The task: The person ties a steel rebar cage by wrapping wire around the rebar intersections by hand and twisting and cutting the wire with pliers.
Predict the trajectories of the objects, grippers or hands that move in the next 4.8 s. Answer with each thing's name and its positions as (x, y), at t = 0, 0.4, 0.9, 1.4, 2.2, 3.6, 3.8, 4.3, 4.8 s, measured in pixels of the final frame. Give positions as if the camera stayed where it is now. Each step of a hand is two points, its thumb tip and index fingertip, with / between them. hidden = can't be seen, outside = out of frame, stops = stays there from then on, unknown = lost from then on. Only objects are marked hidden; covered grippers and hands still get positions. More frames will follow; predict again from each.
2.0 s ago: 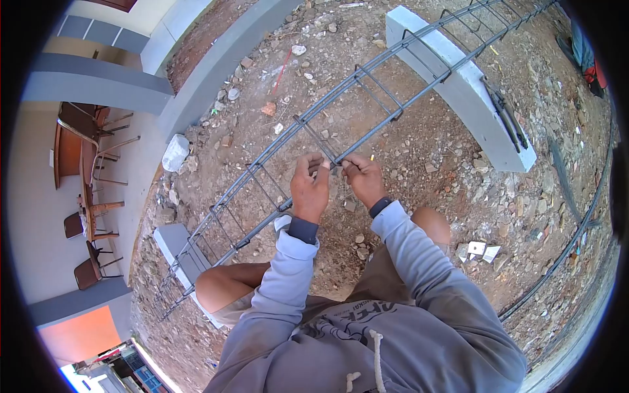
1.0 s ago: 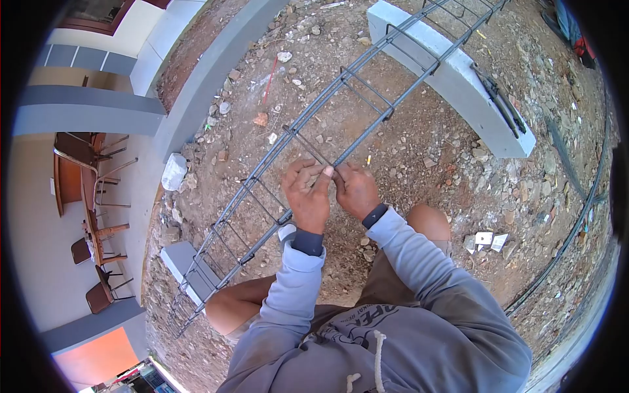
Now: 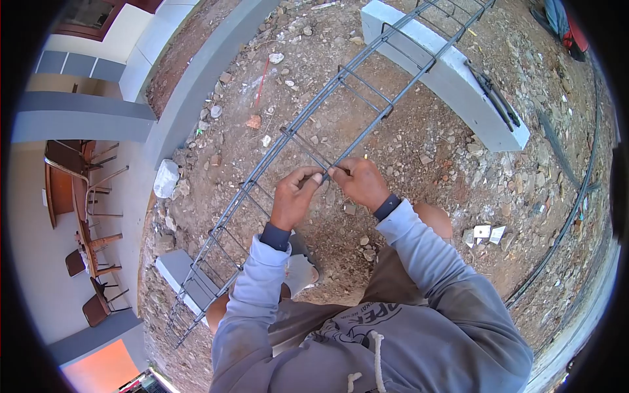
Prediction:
left hand: (319, 178)/(321, 174) (328, 160)/(326, 172) (330, 170)/(329, 173) (331, 177)/(324, 167) (321, 166)/(322, 163) (326, 167)/(329, 168) (325, 168)/(328, 169) (327, 161)/(333, 156) (322, 161)/(327, 160)

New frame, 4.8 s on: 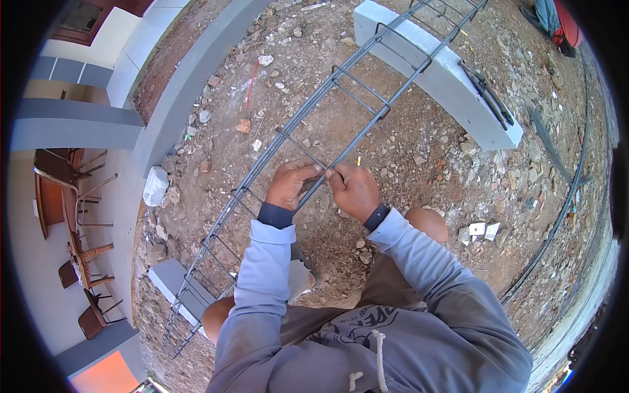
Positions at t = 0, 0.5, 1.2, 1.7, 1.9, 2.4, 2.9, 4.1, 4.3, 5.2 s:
dark steel pliers: (486, 94) (486, 94) (486, 94) (486, 94) (486, 94) (486, 94) (486, 94) (486, 94) (486, 94) (419, 158)
thin tie wire: (326, 172) (327, 172) (329, 173) (330, 176) (333, 175) (334, 177) (339, 179) (331, 182) (326, 176) (335, 184)
left hand: (319, 166)/(323, 164) (319, 172)/(320, 169) (325, 190)/(323, 172) (322, 194)/(324, 174) (316, 194)/(321, 173) (328, 199)/(314, 170) (323, 173)/(330, 176) (329, 170)/(327, 176) (318, 171)/(314, 171) (328, 189)/(339, 182)
right hand: (330, 172)/(337, 176) (331, 172)/(338, 178) (333, 175)/(337, 180) (340, 182)/(343, 181) (347, 182)/(347, 177) (345, 186)/(344, 182) (350, 194)/(351, 191) (329, 192)/(331, 203) (412, 122)/(417, 114) (429, 172)/(420, 159)

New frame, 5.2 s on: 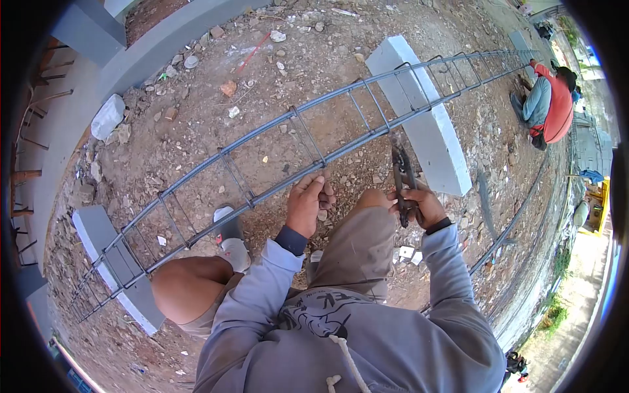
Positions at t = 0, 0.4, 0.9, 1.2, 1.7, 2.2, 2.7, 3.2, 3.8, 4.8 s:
dark steel pliers: (402, 179) (371, 186) (358, 186) (349, 190) (356, 210) (361, 201) (374, 194) (375, 191) (375, 184) (373, 182)
left hand: (320, 178)/(328, 176) (323, 177)/(331, 175) (324, 176)/(331, 176) (324, 177)/(331, 178) (332, 175)/(346, 186) (343, 166)/(354, 178) (341, 167)/(362, 170) (344, 163)/(364, 166) (349, 165)/(362, 166) (347, 160)/(360, 166)
right hand: (405, 192)/(397, 180) (384, 222)/(378, 183) (382, 217)/(370, 178) (370, 222)/(361, 192) (354, 227)/(351, 230) (368, 245)/(385, 207) (384, 212)/(384, 226) (384, 216)/(400, 178) (393, 198)/(399, 192) (393, 199)/(398, 192)

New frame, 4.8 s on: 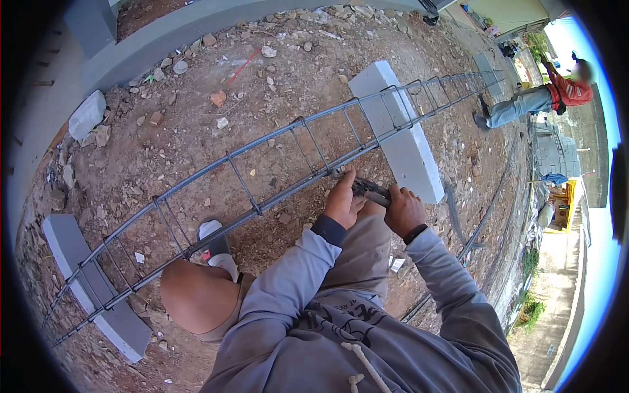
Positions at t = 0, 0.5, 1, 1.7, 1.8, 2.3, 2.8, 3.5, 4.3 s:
dark steel pliers: (370, 190) (363, 207) (354, 207) (399, 213) (398, 208) (436, 197) (468, 233) (454, 162) (422, 90)
left hand: (348, 169)/(358, 175) (345, 174)/(355, 174) (344, 181)/(346, 184) (408, 192)/(400, 194) (412, 191)/(404, 191) (424, 191)/(416, 192) (384, 149)/(374, 150) (380, 142)/(372, 144) (374, 142)/(369, 146)
right hand: (389, 203)/(393, 197) (366, 232)/(368, 235) (359, 231)/(364, 220) (405, 201)/(384, 207) (403, 199)/(382, 206) (448, 191)/(430, 187) (492, 244)/(486, 231) (455, 162)/(456, 159) (421, 98)/(429, 89)

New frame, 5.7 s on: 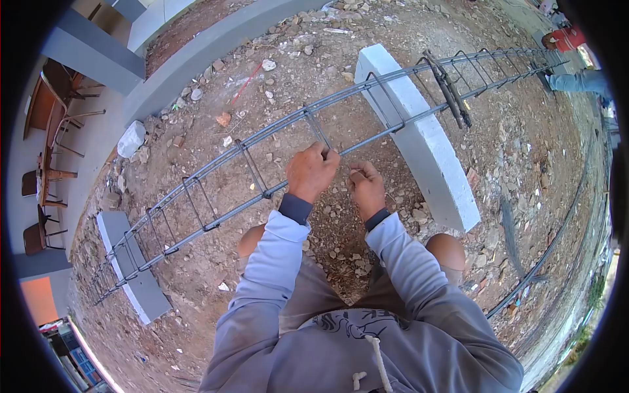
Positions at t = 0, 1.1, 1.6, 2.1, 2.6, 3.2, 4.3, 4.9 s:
thin tie wire: (346, 172) (334, 159) (335, 158) (340, 160) (339, 163) (337, 158) stops
left hand: (335, 151)/(326, 157) (330, 151)/(328, 141) (331, 145)/(329, 145) (340, 156)/(334, 159) (337, 164)/(325, 150) (329, 162)/(326, 152) (332, 155)/(337, 150) (330, 155)/(329, 157)
right hand: (353, 173)/(349, 168) (340, 157)/(336, 154) (338, 162)/(337, 161) (342, 162)/(343, 161) (343, 162)/(343, 163) (334, 155)/(350, 161) (335, 153)/(337, 167) (334, 154)/(336, 169)

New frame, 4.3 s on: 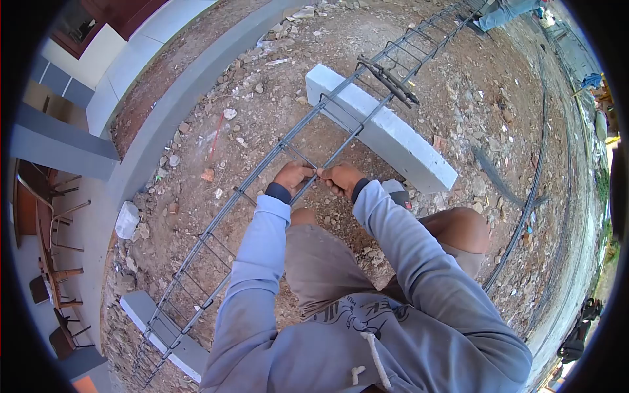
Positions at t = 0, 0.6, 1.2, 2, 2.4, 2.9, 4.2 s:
thin tie wire: (318, 174) (317, 174) (315, 173) (318, 173) (324, 179) (324, 182) (321, 187)
left hand: (315, 172)/(318, 167) (313, 173)/(313, 175) (313, 166)/(314, 167) (313, 175)/(315, 167) (316, 187)/(325, 174) (316, 171)/(315, 179) (320, 194)/(325, 194)
right hand: (317, 170)/(323, 181) (317, 171)/(322, 182) (317, 173)/(322, 178) (318, 173)/(321, 178) (328, 183)/(326, 185) (331, 199)/(332, 196) (400, 97)/(404, 86)

